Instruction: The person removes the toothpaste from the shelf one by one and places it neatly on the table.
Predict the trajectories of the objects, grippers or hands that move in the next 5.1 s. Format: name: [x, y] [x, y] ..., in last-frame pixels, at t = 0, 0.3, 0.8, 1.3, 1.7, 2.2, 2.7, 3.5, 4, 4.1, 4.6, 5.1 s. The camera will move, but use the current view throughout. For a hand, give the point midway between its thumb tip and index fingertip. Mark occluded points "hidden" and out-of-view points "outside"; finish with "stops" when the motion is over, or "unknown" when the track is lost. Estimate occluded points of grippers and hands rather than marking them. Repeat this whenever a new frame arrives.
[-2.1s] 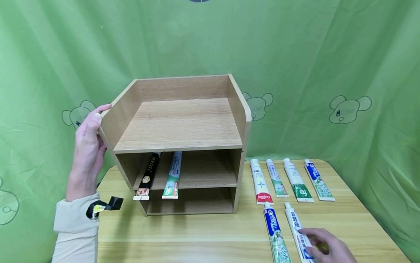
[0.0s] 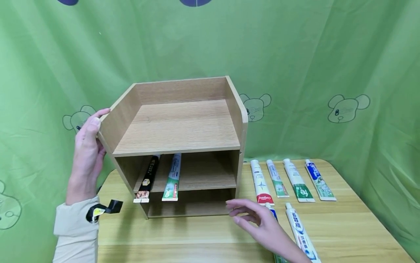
white and green toothpaste tube: [173, 178] [173, 178] [173, 178] [173, 178] [173, 178] [173, 176] [174, 176] [172, 181] [171, 186] [171, 187] [174, 191] [177, 194]
right hand: [240, 208] [228, 207] [214, 202] [199, 196] [191, 191] [183, 187] [184, 186] [182, 194] [181, 200] [181, 201] [185, 204] [190, 208]

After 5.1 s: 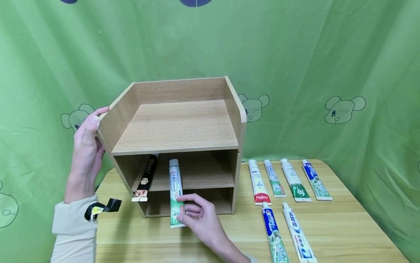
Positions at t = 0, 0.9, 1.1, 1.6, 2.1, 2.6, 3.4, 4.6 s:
white and green toothpaste tube: [176, 193] [191, 198] [196, 196] [207, 193] [221, 194] [238, 199] [266, 201] [304, 210]
right hand: [188, 207] [206, 212] [211, 211] [224, 209] [239, 209] [255, 212] [280, 213] [318, 220]

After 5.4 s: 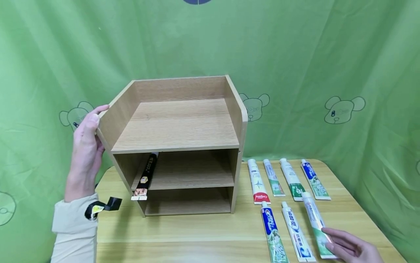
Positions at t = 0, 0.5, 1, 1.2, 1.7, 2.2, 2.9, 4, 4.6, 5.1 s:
white and green toothpaste tube: [318, 225] [319, 232] [317, 234] [317, 234] [319, 234] stops
right hand: [329, 232] [330, 240] [330, 242] [331, 242] [333, 244] [333, 243] [317, 223] [242, 212] [209, 203] [192, 199]

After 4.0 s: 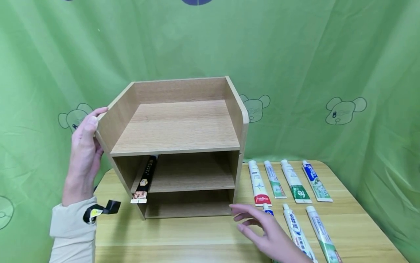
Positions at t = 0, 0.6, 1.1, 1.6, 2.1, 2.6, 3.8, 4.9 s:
black toothpaste tube: [146, 179] [146, 179] [146, 179] [146, 179] [146, 179] [146, 178] [146, 181] [157, 194]
right hand: [243, 214] [210, 206] [192, 202] [178, 198] [165, 192] [155, 187] [154, 190] [167, 207]

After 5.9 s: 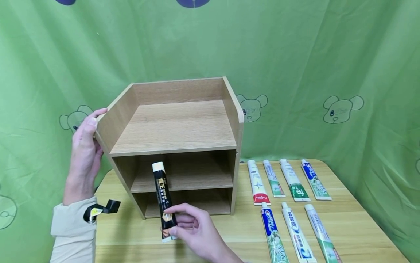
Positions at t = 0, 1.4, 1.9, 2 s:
black toothpaste tube: [164, 202] [217, 192] [233, 188] [237, 189]
right hand: [178, 220] [231, 211] [246, 209] [250, 208]

